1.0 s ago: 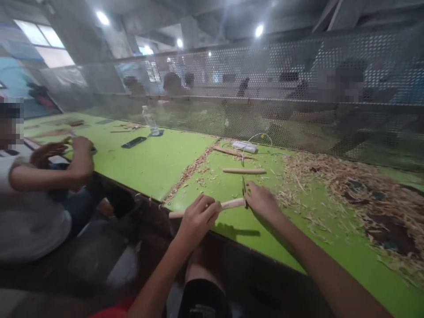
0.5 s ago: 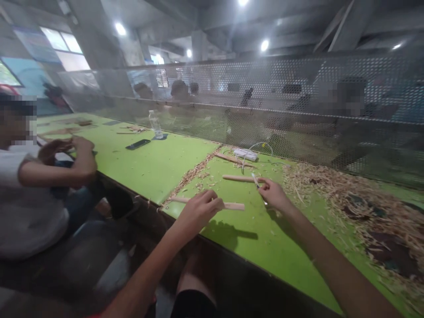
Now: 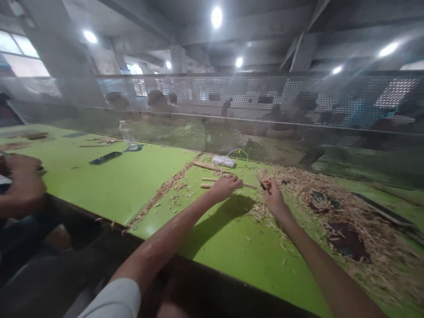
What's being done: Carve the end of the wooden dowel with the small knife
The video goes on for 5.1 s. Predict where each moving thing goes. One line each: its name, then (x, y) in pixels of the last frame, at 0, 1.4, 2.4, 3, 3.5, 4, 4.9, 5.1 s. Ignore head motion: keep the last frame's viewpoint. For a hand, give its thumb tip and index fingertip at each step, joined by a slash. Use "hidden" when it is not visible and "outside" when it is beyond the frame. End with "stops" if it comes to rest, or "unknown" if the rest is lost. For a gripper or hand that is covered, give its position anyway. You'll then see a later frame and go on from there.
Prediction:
pale flattened wooden dowel: (229, 183) (225, 189) (224, 193) (222, 200) (216, 200) stops
small carving knife: (265, 188) (257, 189) (238, 208) (240, 215) (227, 223) (223, 225) stops
left hand: (237, 186)/(241, 185) (240, 189)/(231, 196) (239, 198)/(234, 200) (234, 204)/(233, 204) (236, 205)/(226, 205) (232, 206)/(226, 207) (234, 209)/(224, 206) (234, 210)/(224, 206)
right hand: (264, 190)/(263, 183) (252, 189)/(249, 189) (230, 213)/(230, 208) (237, 216)/(238, 221) (224, 222)/(226, 226) (223, 223)/(228, 230) (226, 223)/(229, 230) (227, 223)/(230, 230)

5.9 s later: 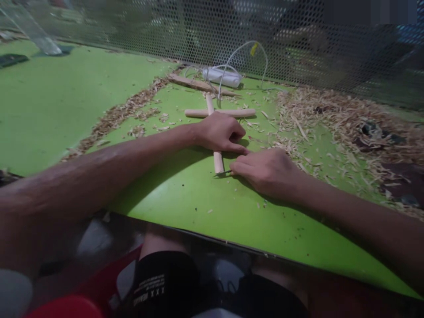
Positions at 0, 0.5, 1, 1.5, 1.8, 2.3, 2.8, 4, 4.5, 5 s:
left hand: (245, 149)/(229, 144) (246, 149)/(229, 143) (246, 148)/(229, 143) (246, 150)/(228, 144) (245, 147)/(229, 143) (246, 147)/(228, 143) (246, 147)/(227, 142) (245, 146)/(225, 142) (243, 147)/(227, 143) (243, 141)/(227, 141)

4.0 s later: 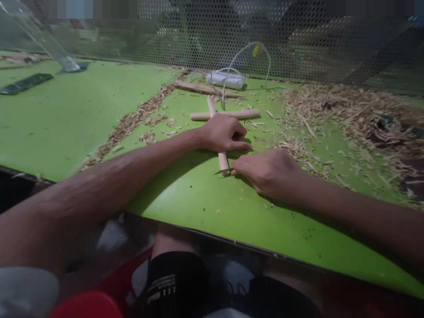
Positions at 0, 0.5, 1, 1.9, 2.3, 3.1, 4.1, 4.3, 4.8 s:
small carving knife: (233, 169) (235, 169) (235, 170) (240, 173) (235, 171) (240, 172) (236, 170) (236, 170) (239, 172)
right hand: (239, 168)/(240, 173) (241, 168)/(245, 174) (242, 168)/(243, 174) (245, 172)/(248, 180) (239, 173)/(244, 178) (252, 170)/(250, 179) (239, 170)/(243, 177) (240, 168)/(243, 175) (245, 170)/(250, 180)

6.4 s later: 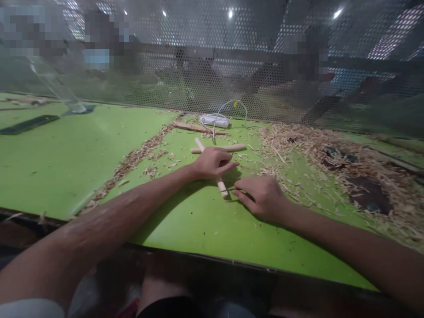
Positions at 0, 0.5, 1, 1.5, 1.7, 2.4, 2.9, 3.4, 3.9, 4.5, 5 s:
small carving knife: (237, 187) (237, 189) (233, 198) (232, 195) (235, 196) (235, 196) (233, 198) (234, 203) (233, 195) stops
left hand: (238, 163)/(222, 169) (238, 166)/(224, 171) (234, 167)/(223, 174) (239, 172)/(225, 178) (237, 172)/(226, 177) (230, 174)/(225, 178) stops
right hand: (233, 191)/(234, 191) (230, 193)/(232, 193) (226, 200)/(226, 200) (227, 198)/(230, 200) (235, 195)/(236, 201) (240, 195)/(239, 202) (237, 197)/(235, 202) (241, 199)/(238, 205) (241, 195)/(237, 199) (238, 198)/(236, 200) (239, 198)/(239, 202)

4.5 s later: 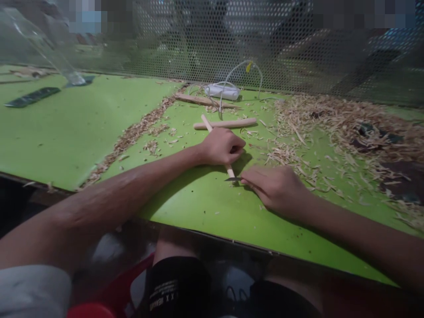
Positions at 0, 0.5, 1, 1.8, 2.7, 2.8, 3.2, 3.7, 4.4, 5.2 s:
left hand: (237, 153)/(229, 156) (236, 153)/(228, 156) (237, 154)/(229, 157) (237, 153)/(229, 156) (236, 154)/(229, 156) (235, 154)/(229, 156) (235, 154)/(229, 156) (235, 154)/(228, 156) (230, 154)/(224, 156) (227, 154)/(221, 153)

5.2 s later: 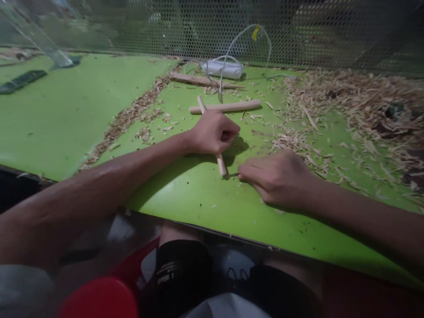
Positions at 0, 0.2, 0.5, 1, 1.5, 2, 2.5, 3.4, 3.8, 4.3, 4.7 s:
small carving knife: (241, 174) (241, 171) (230, 169) (229, 169) (228, 170) (232, 172) (229, 171) (229, 171) (231, 172) (231, 170) (227, 172)
left hand: (227, 142)/(221, 141) (225, 142)/(220, 141) (225, 142)/(219, 140) (225, 142)/(219, 140) (238, 140)/(221, 140) (228, 142)/(220, 140) (228, 141)/(220, 140) (233, 144)/(218, 139) (233, 142)/(218, 138) (234, 144)/(217, 139) (241, 142)/(221, 139)
right hand: (243, 173)/(247, 180) (240, 171)/(244, 177) (230, 171)/(234, 173) (231, 171)/(235, 175) (232, 171)/(236, 176) (238, 173)/(241, 179) (231, 170)/(231, 173) (233, 171)/(237, 179) (236, 172)/(239, 179) (234, 171)/(237, 176) (236, 170)/(237, 176)

